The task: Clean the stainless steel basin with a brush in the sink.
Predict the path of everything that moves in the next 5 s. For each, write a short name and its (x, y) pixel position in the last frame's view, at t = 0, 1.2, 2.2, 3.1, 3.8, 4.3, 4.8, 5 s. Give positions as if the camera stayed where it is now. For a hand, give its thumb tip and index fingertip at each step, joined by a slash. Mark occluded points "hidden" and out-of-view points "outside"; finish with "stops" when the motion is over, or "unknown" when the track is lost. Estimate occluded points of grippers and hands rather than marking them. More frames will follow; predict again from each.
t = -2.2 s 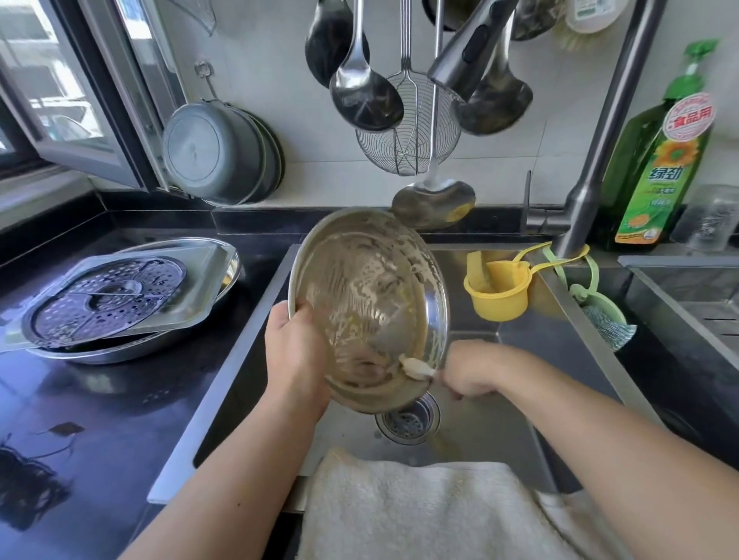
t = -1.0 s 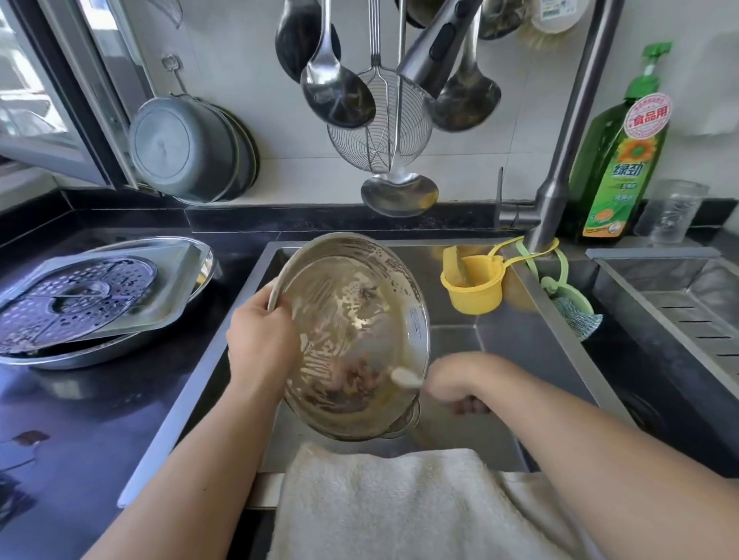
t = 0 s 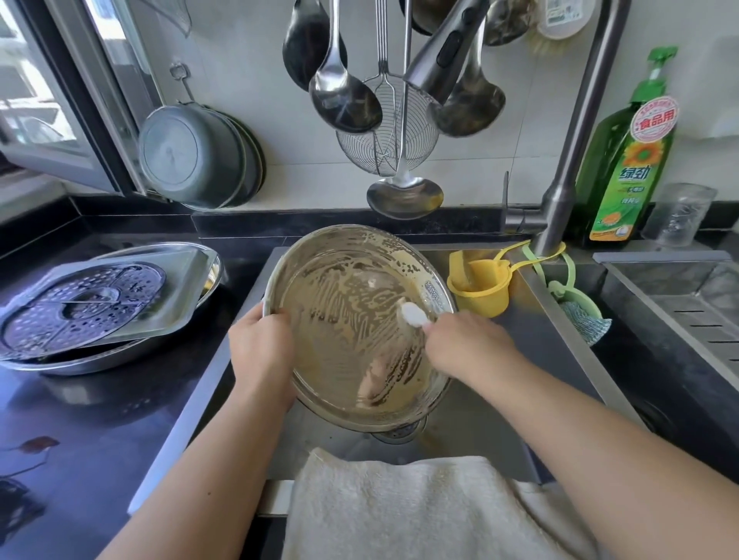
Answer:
stainless steel basin: (358, 327) (405, 338) (373, 333) (374, 333) (377, 330) (403, 353) (408, 357) (407, 372)
small white brush: (419, 320) (344, 346) (362, 382) (402, 387) (372, 357) (426, 285) (444, 314) (391, 318)
left hand: (285, 334)/(284, 333) (327, 293)/(349, 300) (300, 291)/(305, 309) (302, 293)/(309, 312) (303, 302)/(308, 309) (327, 310)/(337, 323) (341, 344)/(364, 281) (350, 364)/(384, 284)
right hand: (433, 330)/(439, 335) (349, 354)/(369, 374) (380, 381)/(387, 387) (411, 382)/(445, 382) (399, 360)/(387, 368) (433, 288)/(444, 316) (444, 317)/(430, 326) (399, 329)/(387, 346)

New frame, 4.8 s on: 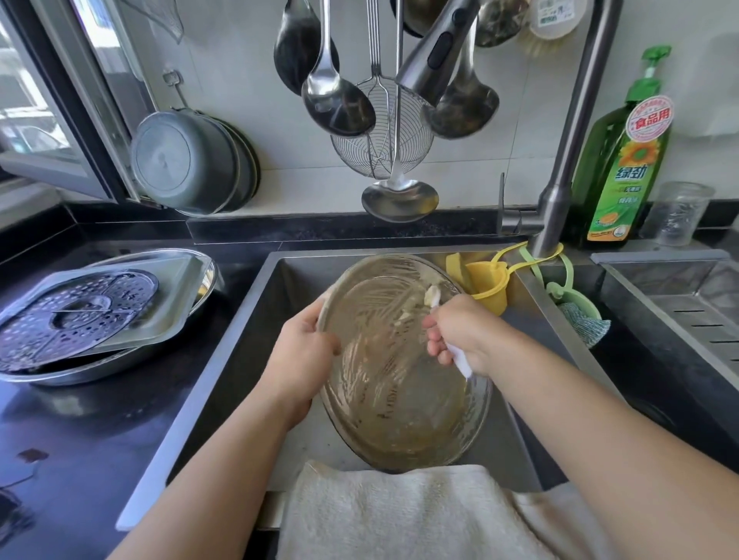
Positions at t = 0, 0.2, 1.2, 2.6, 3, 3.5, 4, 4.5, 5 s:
stainless steel basin: (404, 363) (404, 378) (427, 332) (315, 308) (318, 307) (322, 295) (345, 324) (343, 340) (361, 387)
small white brush: (441, 318) (387, 323) (346, 306) (412, 347) (419, 358) (336, 378) (321, 377) (402, 403) (444, 328)
left hand: (336, 350)/(359, 286) (346, 370)/(379, 288) (332, 275)/(357, 267) (245, 297)/(245, 263) (241, 301)/(239, 272) (242, 302)/(237, 272) (269, 310)/(275, 287) (282, 313)/(289, 281) (301, 378)/(301, 377)
right hand: (442, 321)/(428, 330) (395, 334)/(383, 351) (344, 316)/(346, 347) (440, 356)/(438, 354) (435, 365)/(456, 378) (356, 387)/(374, 400) (357, 369)/(330, 383) (442, 397)/(420, 402) (461, 348)/(449, 334)

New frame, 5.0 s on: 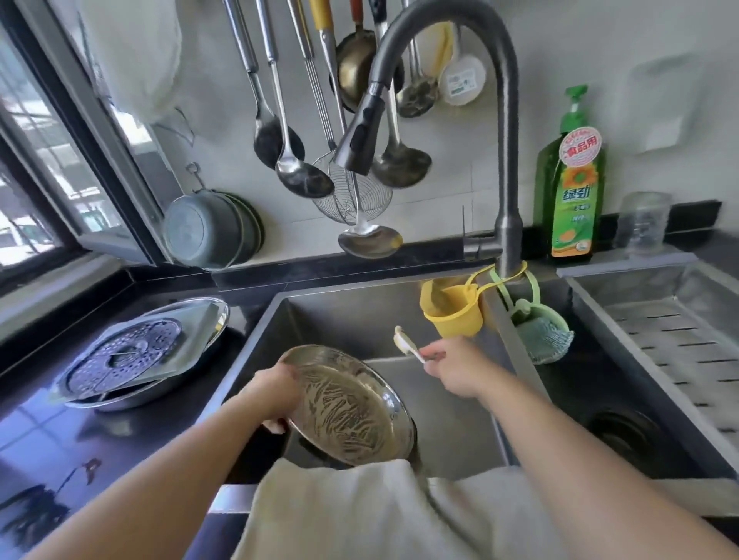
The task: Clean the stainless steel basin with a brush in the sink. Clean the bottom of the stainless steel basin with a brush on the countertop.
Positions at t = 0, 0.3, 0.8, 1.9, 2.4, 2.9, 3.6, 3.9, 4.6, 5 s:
stainless steel basin: (346, 405) (359, 421) (380, 412) (358, 368) (354, 369) (360, 381) (359, 376) (354, 374) (335, 359) (340, 362)
small white brush: (412, 349) (414, 346) (422, 334) (455, 225) (466, 212) (352, 332) (379, 314) (349, 342) (345, 363) (368, 350)
faucet lever handle: (464, 230) (464, 230) (464, 230) (464, 239) (461, 227) (450, 234) stops
left hand: (293, 398)/(295, 398) (287, 402)/(281, 413) (335, 413)/(329, 404) (302, 353)/(316, 346) (292, 356)/(300, 356) (312, 350)/(326, 355) (352, 362)/(365, 353) (349, 367)/(358, 345) (342, 363)/(358, 352) (319, 352)/(334, 348)
right hand: (426, 365)/(419, 354) (426, 360)/(419, 355) (434, 350)/(426, 354) (465, 242)/(474, 248) (468, 237)/(478, 239) (375, 339)/(343, 316) (410, 326)/(379, 292) (386, 349)/(351, 323) (371, 367)/(337, 345) (384, 352)/(364, 340)

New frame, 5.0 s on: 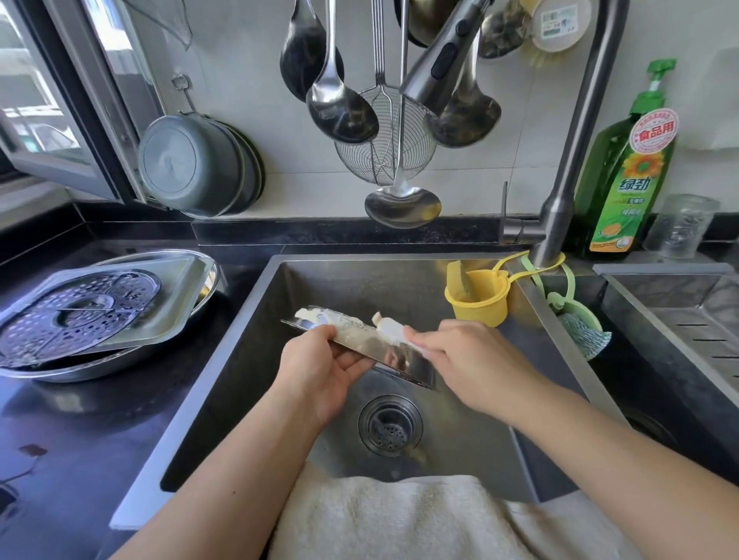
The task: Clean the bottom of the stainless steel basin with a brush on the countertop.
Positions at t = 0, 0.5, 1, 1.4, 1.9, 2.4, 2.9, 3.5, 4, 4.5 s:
stainless steel basin: (360, 344) (356, 335) (347, 331) (349, 336) (359, 336) (360, 344) (354, 346) (390, 361) (385, 363) (327, 325)
small white brush: (398, 334) (379, 339) (409, 330) (398, 348) (377, 346) (368, 333) (388, 356) (398, 320) (378, 339) (361, 285)
left hand: (336, 331)/(352, 327) (343, 330)/(367, 330) (339, 333)/(350, 321) (326, 322)/(349, 324) (346, 324)/(366, 323) (334, 323)/(353, 324) (319, 322)/(336, 321) (366, 334)/(389, 334) (357, 344)/(377, 340) (256, 330)/(271, 317)
right hand: (420, 338)/(394, 321) (402, 344)/(377, 322) (426, 347)/(410, 324) (422, 352)/(393, 335) (403, 356)/(374, 333) (396, 347)/(366, 321) (416, 360)/(380, 341) (423, 330)/(395, 307) (408, 346)/(376, 327) (404, 287)/(359, 262)

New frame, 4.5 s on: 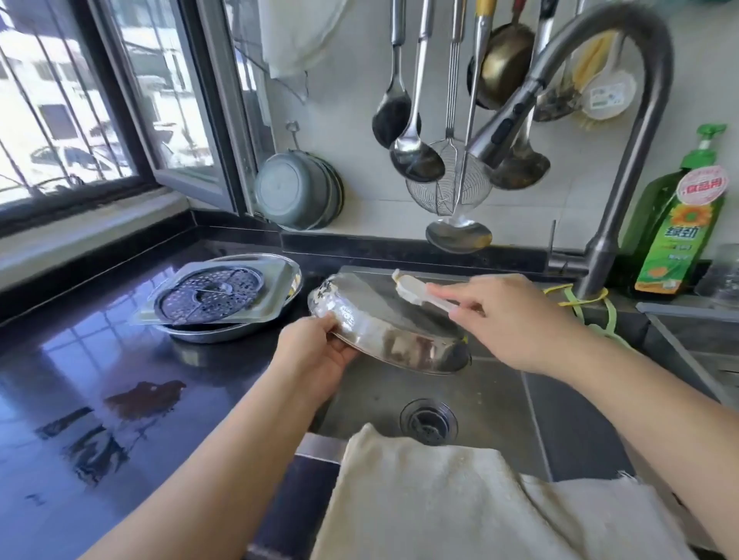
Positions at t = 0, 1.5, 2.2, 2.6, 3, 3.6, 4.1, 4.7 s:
stainless steel basin: (389, 323) (211, 425) (210, 428) (209, 428) (209, 429) (213, 425) (217, 424) (203, 430)
small white brush: (421, 293) (124, 543) (225, 521) (213, 503) (236, 527) (254, 479) (212, 517) (244, 507)
left hand: (336, 320)/(347, 311) (121, 448)/(129, 420) (119, 450)/(125, 420) (121, 451)/(127, 417) (117, 455)/(128, 422) (117, 452)/(131, 420) (120, 449)/(128, 417) (105, 443)/(125, 416)
right hand: (454, 298)/(422, 276) outside/(162, 553) (307, 550)/(238, 514) (276, 524)/(228, 497) (303, 529)/(249, 518) (305, 481)/(263, 470) (282, 527)/(231, 502) (314, 508)/(262, 490)

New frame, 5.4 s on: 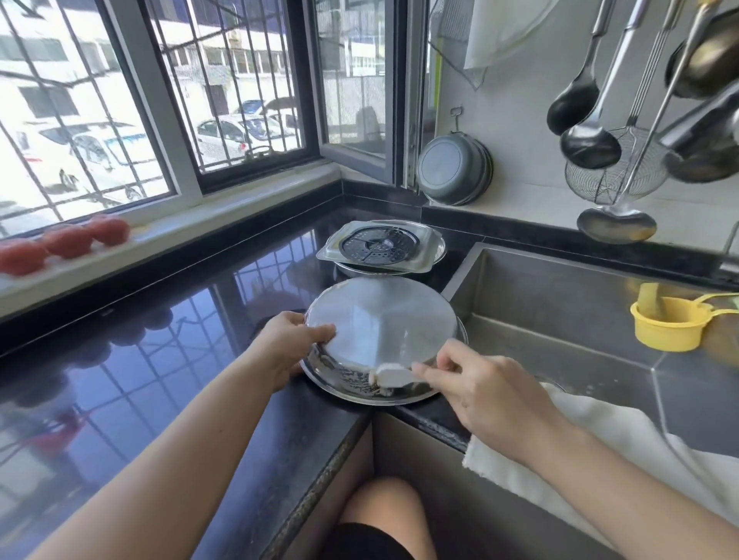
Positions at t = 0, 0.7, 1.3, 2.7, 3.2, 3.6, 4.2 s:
small white brush: (400, 376) (419, 397) (440, 384) (422, 374) (424, 367) (421, 390) (438, 375)
left hand: (335, 331)/(330, 331) (331, 326)/(332, 321) (333, 326)/(333, 318) (376, 309)/(358, 291) (382, 314)/(367, 293) stops
right hand: (439, 386)/(412, 369) (452, 385)/(430, 385) (462, 373)/(461, 375) (438, 363)/(450, 371) (442, 356)/(455, 370) (434, 372)/(447, 386) (453, 359)/(463, 371)

